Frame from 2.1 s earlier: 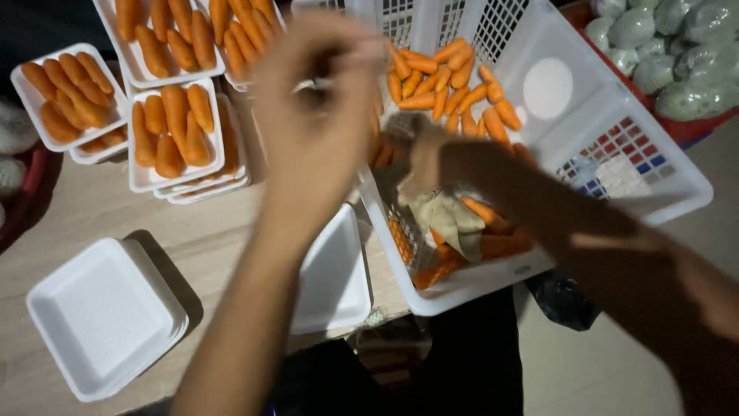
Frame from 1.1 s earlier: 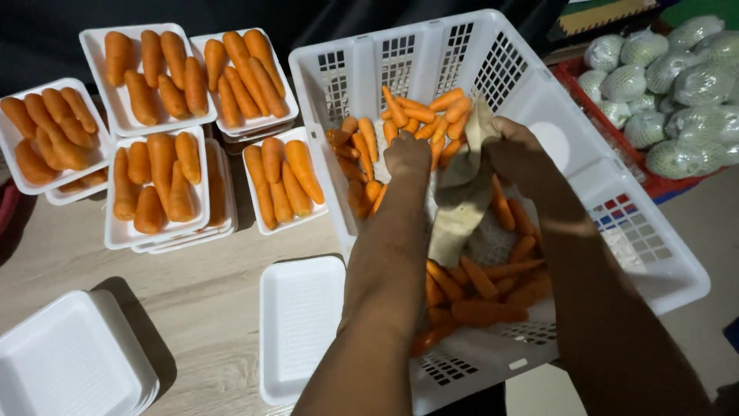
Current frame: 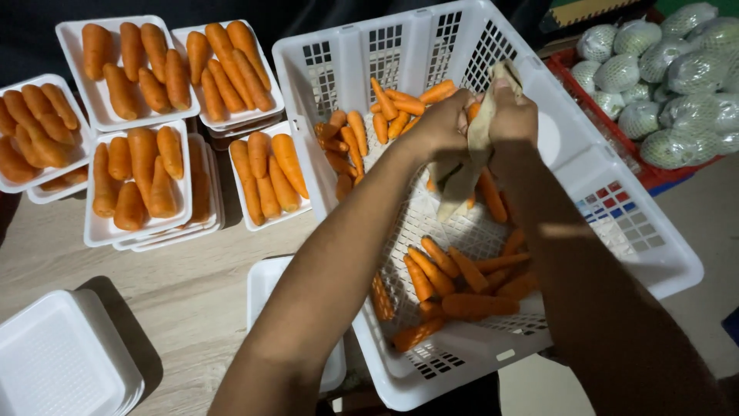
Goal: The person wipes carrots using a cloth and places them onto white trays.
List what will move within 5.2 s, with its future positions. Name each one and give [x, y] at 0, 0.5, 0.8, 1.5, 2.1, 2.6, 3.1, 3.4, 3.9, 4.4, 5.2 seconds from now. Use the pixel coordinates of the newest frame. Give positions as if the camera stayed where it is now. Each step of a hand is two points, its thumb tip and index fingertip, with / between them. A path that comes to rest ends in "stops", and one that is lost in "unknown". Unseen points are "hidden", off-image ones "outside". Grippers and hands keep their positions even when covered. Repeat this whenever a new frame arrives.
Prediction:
beige cloth: [476, 144] [458, 124] [475, 127] [455, 138] [491, 136] [472, 146] [482, 147] [489, 142] [471, 151] [483, 148] [468, 147]
short thick carrot: [473, 111] [470, 108] [469, 106] [455, 85] [488, 90] [485, 99] [483, 106] [485, 95] [483, 96] [480, 76] [308, 94]
left hand: [483, 148]/[485, 112] [469, 98]/[467, 101] [485, 109]/[496, 88] [465, 77]/[474, 66] [493, 82]/[477, 92] [476, 79]/[475, 105] [492, 113]/[482, 110] [493, 108]/[495, 86] [479, 109]/[481, 96] [493, 91]/[475, 81] [308, 111]/[288, 94]
right hand: [504, 79]/[486, 90] [467, 81]/[464, 68] [507, 84]/[491, 87] [471, 67]/[467, 63] [534, 58]/[513, 78] [501, 72]/[493, 82] [505, 81]/[497, 98] [532, 76]/[513, 96] [503, 68]/[486, 80] [500, 64]/[486, 77] [475, 73]/[469, 88]

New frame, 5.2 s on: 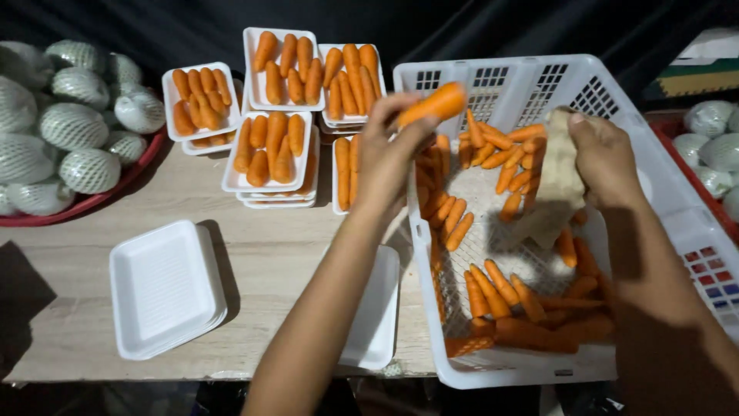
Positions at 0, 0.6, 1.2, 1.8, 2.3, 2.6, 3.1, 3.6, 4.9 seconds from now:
beige cloth: [554, 185] [559, 184] [558, 184] [559, 192] [556, 190] [559, 191] [534, 187] [555, 213] [545, 194]
short thick carrot: [432, 106] [343, 264] [348, 265] [355, 272] stops
slender carrot: hidden hidden hidden hidden hidden [479, 225] [532, 158] [578, 169] [554, 135]
left hand: [432, 119]/[418, 103] [345, 276]/[338, 276] [358, 269]/[339, 268] [523, 215]/[517, 208] [500, 213]/[484, 208] [510, 211]/[498, 208] [531, 129]/[541, 130] [579, 160]/[590, 165] [554, 131]/[556, 143]
right hand: [577, 118]/[567, 131] [585, 121]/[581, 138] [582, 123]/[577, 132] [583, 127]/[581, 140] [582, 127]/[578, 137] [583, 131]/[579, 139] [546, 129]/[541, 121] [604, 135]/[585, 144] [590, 122]/[571, 114]

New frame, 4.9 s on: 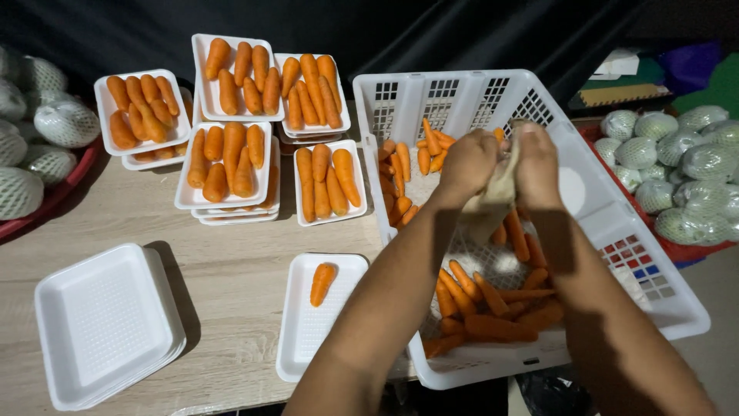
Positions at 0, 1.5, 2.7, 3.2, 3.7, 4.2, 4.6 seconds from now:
beige cloth: [494, 194] [508, 214] [522, 191] [509, 202] [509, 200] stops
slender carrot: [499, 141] [527, 162] [515, 148] [529, 144] [494, 96] [334, 230] [308, 282]
left hand: [499, 137]/[501, 147] [539, 168]/[539, 143] [513, 163]/[520, 142] [522, 166]/[528, 141] [511, 109]/[491, 91] [332, 252]/[327, 220] [304, 290]/[301, 288]
right hand: [528, 129]/[512, 122] [525, 135]/[509, 153] [549, 119]/[531, 133] [528, 122]/[507, 140] [520, 134]/[515, 141] [512, 136]/[511, 146] [512, 136]/[511, 143]

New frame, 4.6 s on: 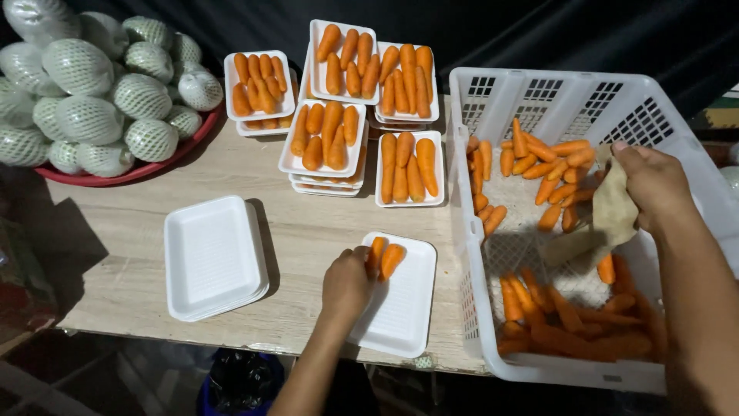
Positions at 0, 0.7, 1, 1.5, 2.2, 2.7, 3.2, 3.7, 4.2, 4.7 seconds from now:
beige cloth: [605, 210] [610, 213] [606, 215] [606, 207] [594, 198] [607, 201] [606, 218] [598, 213] [617, 197] [593, 188]
tapered carrot: [493, 221] [493, 221] [493, 221] [496, 227] [551, 198] [608, 167] [618, 170] [629, 157] [651, 141] [660, 107]
left hand: [371, 265]/[368, 263] [614, 254]/[583, 251] [544, 218]/[533, 216] [527, 226]/[518, 217] [597, 150]/[601, 136] [622, 164]/[618, 141] [614, 181]/[641, 163] [617, 176]/[634, 152] [650, 154]/[637, 126] [618, 133]/[616, 136]
right hand: [617, 144]/[614, 152] [624, 143]/[625, 163] [631, 140]/[627, 146] [628, 139]/[621, 149] [614, 128]/[615, 117] [667, 128]/[635, 133] [637, 148]/[626, 156] [637, 129]/[609, 149] [697, 129]/[675, 145] [637, 120]/[689, 95]

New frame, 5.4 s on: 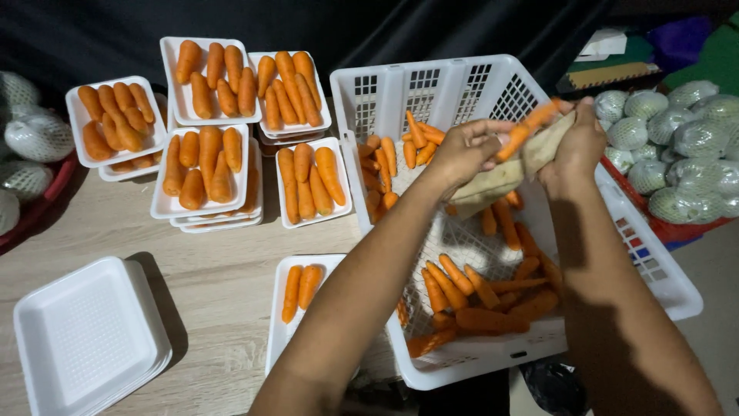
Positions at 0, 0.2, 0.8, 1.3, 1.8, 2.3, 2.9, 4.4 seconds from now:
beige cloth: [517, 168] [486, 184] [508, 184] [502, 167] [509, 173] [501, 183] [513, 196] [510, 196]
tapered carrot: [527, 129] [498, 112] [520, 152] [512, 127] [518, 123] [494, 165] [510, 151] [330, 291]
left hand: [503, 139]/[511, 123] [492, 127]/[492, 110] [514, 157]/[516, 146] [503, 150]/[505, 132] [503, 154]/[508, 128] [496, 147]/[497, 137] [499, 161]/[515, 139] [334, 301]/[322, 292]
right hand: [587, 99]/[558, 105] [521, 98]/[528, 82] [560, 107]/[555, 106] [549, 98]/[538, 101] [561, 109]/[533, 120] [516, 105]/[510, 117] [522, 125]/[517, 137] [516, 116]/[517, 135]

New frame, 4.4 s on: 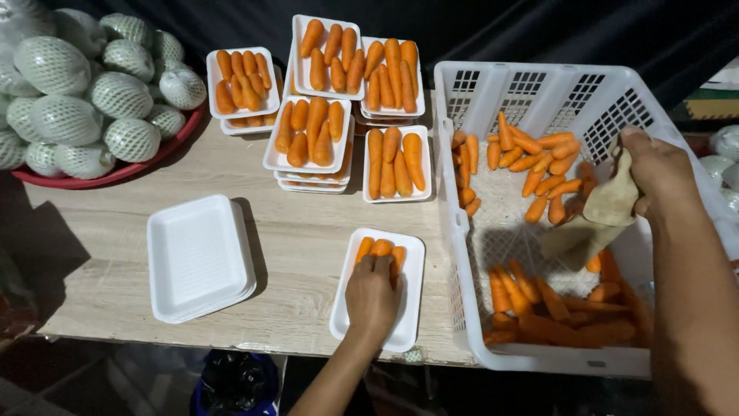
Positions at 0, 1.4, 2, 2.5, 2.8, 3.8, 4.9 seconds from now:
beige cloth: [600, 210] [611, 190] [553, 203] [595, 194] [567, 200] [598, 198] [584, 206]
small carrot: [537, 208] [545, 200] [580, 177] [615, 153] [592, 121] [625, 156] [582, 126]
left hand: [396, 275]/[387, 264] [572, 194]/[573, 210] [569, 122]/[578, 134] [603, 141]/[608, 163] [586, 122]/[586, 144] [613, 174]/[635, 152] [580, 112]/[567, 106]
right hand: [627, 128]/[624, 148] [638, 116]/[644, 127] [580, 120]/[576, 100] [660, 126]/[631, 129] [602, 117]/[602, 107] [648, 124]/[628, 136] [612, 123]/[592, 140]

